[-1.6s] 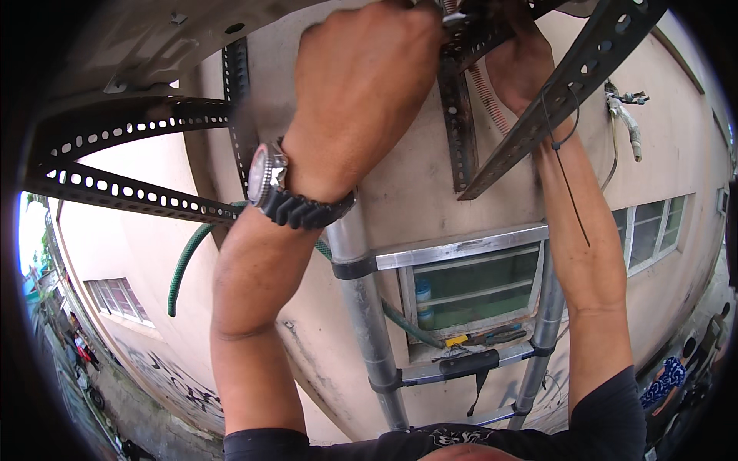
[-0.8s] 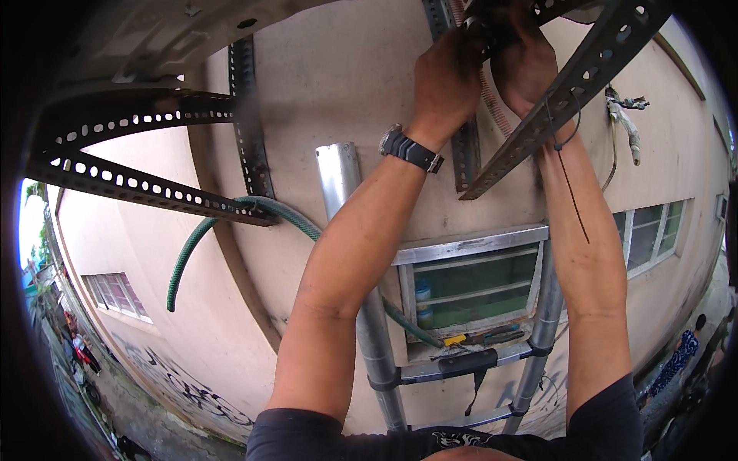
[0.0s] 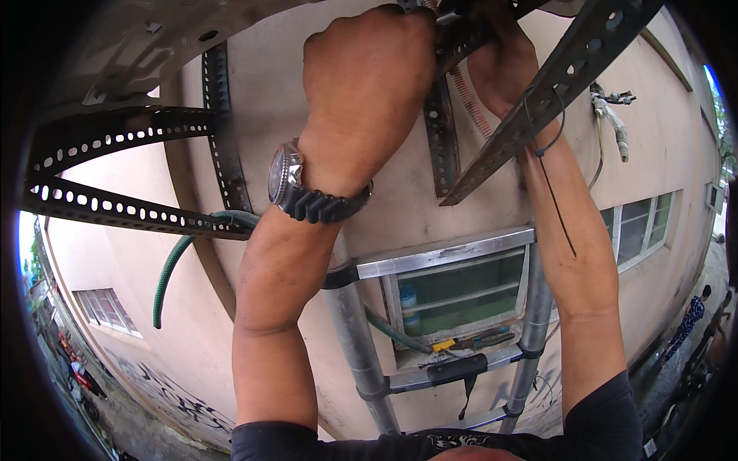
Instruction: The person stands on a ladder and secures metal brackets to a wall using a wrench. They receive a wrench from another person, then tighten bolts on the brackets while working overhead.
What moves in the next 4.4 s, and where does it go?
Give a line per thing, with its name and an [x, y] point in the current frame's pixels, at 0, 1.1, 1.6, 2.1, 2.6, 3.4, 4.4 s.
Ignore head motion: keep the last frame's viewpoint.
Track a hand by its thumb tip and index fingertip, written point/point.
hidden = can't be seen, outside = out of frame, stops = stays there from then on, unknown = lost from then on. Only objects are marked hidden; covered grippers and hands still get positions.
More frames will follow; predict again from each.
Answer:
silver metal wrench: [445, 18] [433, 36] [443, 28] [428, 31] [408, 35] [436, 24] hidden
left hand: [413, 35]/[420, 30] [429, 67]/[429, 53] [440, 44]/[442, 34] [468, 29]/[450, 29] [414, 44]/[402, 42] [428, 42]/[435, 35] [443, 40]/[437, 34]
right hand: outside/[453, 1] outside outside outside outside outside outside

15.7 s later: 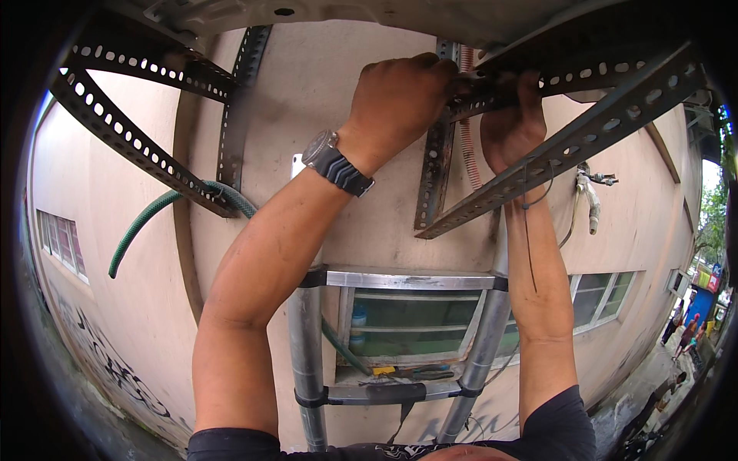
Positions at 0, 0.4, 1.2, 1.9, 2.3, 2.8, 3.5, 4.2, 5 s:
silver metal wrench: [467, 78] [476, 66] [469, 57] [466, 73] [419, 32] [468, 83] stops
left hand: [460, 84]/[449, 81] [466, 78]/[451, 71] [447, 68]/[434, 66] [451, 89]/[457, 83] [485, 85]/[473, 87] [462, 99]/[460, 95] [476, 83]/[459, 85] [452, 84]/[459, 79] [442, 83]/[435, 80]
right hand: [537, 78]/[507, 58] [538, 79]/[512, 51] [517, 75]/[498, 55] [538, 78]/[504, 62] [529, 82]/[505, 57] [534, 79]/[508, 61] [530, 76]/[507, 50] [535, 71]/[498, 60] [520, 85]/[498, 70]

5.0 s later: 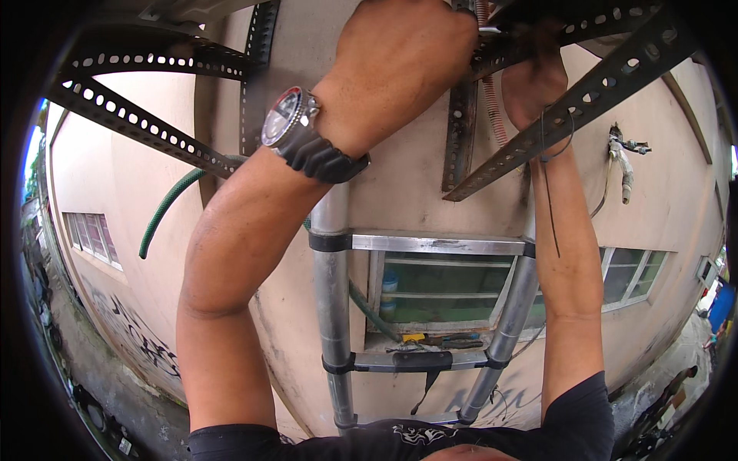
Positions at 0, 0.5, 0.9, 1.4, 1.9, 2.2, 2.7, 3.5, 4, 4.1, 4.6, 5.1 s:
silver metal wrench: [485, 30] [482, 31] [481, 32] [480, 34] [487, 25] [484, 28] [480, 32] [485, 35] [489, 37] [486, 32] [481, 26] [474, 19]
left hand: [455, 37]/[448, 34] [473, 36]/[479, 33] [486, 25]/[470, 28] [468, 42]/[470, 37] [473, 37]/[455, 26] [487, 31]/[468, 25] [469, 41]/[465, 34] [484, 26]/[467, 23] [470, 46]/[466, 43] [473, 45]/[472, 42] [461, 28]/[449, 26] [454, 28]/[440, 27]
right hand: [539, 36]/[515, 22] [551, 27]/[525, 10] [558, 13]/outside [554, 24]/[510, 10] [555, 15]/outside [569, 29]/[538, 8] [562, 25]/[514, 10] [559, 15]/outside [553, 24]/[521, 15] [552, 24]/[522, 18] [557, 22]/[492, 8] [560, 24]/[508, 13]

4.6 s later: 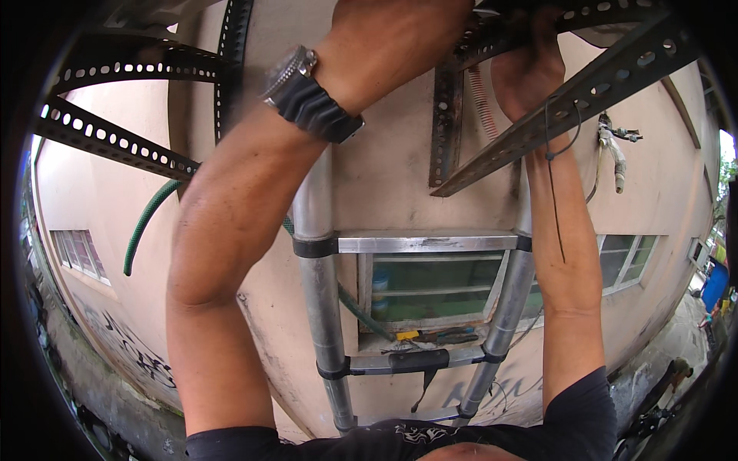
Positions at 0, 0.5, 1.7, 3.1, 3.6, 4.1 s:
silver metal wrench: [465, 14] [459, 7] hidden [407, 338] [405, 208] hidden
left hand: [444, 16]/[430, 15] [437, 17]/[421, 16] outside [409, 350]/[409, 351] [407, 225]/[388, 224] [404, 215]/[384, 211]
right hand: [548, 9]/outside [551, 12]/[494, 0] [552, 3]/outside unknown

